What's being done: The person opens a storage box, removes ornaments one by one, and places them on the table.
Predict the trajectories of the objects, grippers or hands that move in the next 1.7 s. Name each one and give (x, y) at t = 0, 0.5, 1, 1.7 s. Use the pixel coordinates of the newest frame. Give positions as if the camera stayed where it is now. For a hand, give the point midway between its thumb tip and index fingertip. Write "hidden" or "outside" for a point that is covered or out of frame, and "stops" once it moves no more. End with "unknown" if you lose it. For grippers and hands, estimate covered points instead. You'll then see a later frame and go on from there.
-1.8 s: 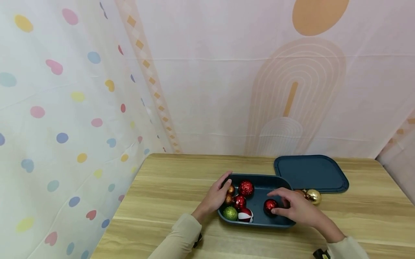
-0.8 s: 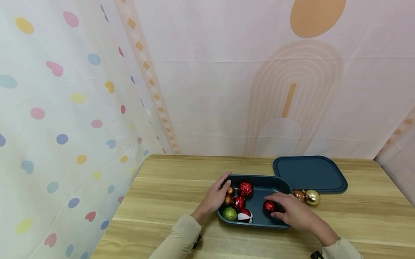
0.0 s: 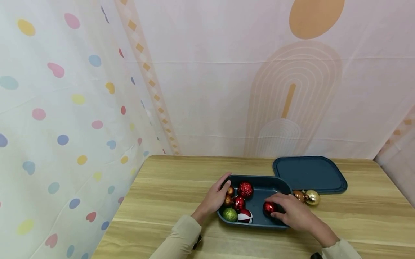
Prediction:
smooth shiny red ball ornament: (269, 208) (268, 204) (291, 188) (321, 185)
right hand: (257, 207) (256, 202) (281, 186) (311, 181)

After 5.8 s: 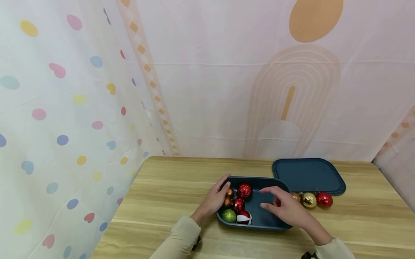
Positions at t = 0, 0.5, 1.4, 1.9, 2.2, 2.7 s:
red and white striped ornament: (244, 218) (244, 218) (242, 218) (245, 217) (250, 214) (265, 202)
right hand: (250, 198) (243, 201) (233, 212) (235, 213) (240, 210) (256, 200)

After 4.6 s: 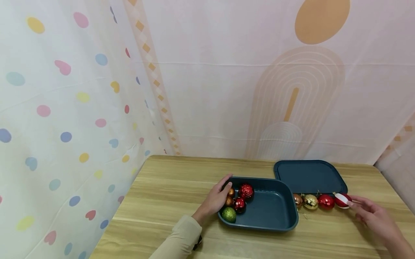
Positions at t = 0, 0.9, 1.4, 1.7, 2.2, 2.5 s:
right hand: (335, 196) (333, 198) (336, 198) (337, 197) (334, 187) (311, 181)

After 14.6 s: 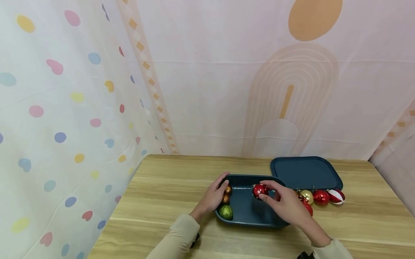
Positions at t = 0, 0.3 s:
red ornament with small white pattern: (260, 191) (272, 190)
right hand: (249, 189) (259, 188)

